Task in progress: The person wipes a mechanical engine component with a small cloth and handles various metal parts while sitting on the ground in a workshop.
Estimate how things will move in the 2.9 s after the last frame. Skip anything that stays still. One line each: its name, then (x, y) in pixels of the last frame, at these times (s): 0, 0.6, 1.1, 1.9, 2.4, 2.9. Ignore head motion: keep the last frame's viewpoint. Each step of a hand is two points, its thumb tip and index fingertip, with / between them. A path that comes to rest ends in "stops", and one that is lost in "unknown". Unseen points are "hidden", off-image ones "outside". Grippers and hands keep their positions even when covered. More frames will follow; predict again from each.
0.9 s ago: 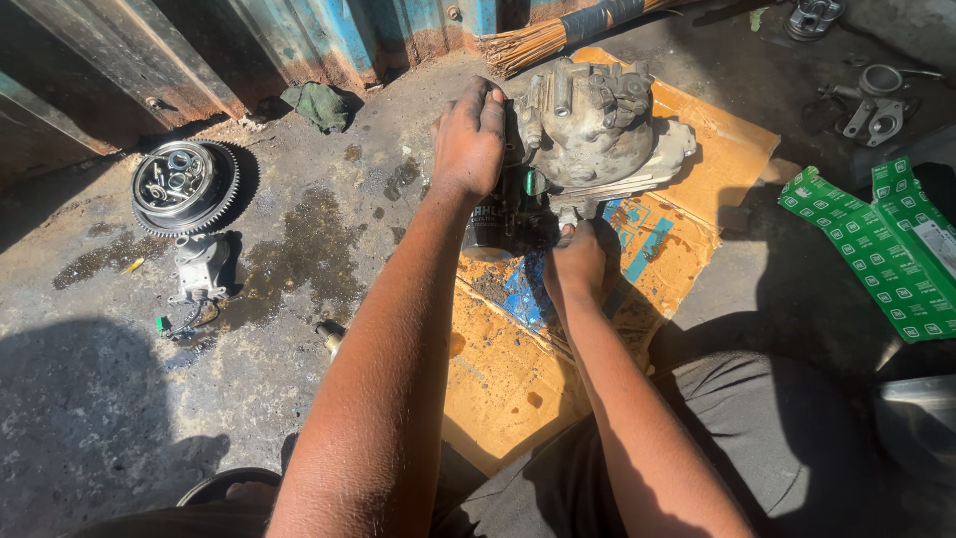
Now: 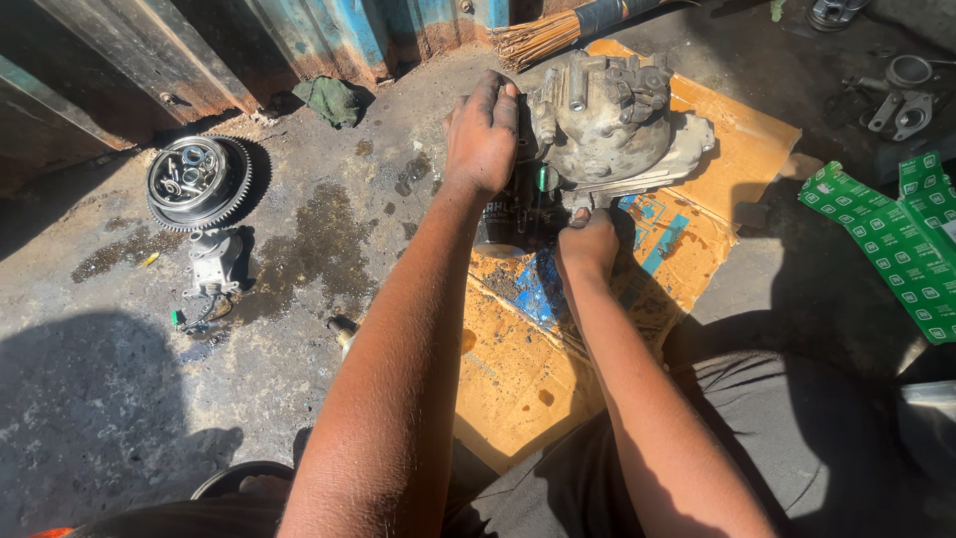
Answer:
small grey cloth: (581, 208) (570, 207) (562, 207) (563, 211) (574, 205) (596, 207)
right hand: (580, 211)/(581, 221) (566, 211)/(568, 221) (560, 225)/(560, 228) (564, 226)/(561, 229) (572, 214)/(577, 220) (594, 221)/(594, 229)

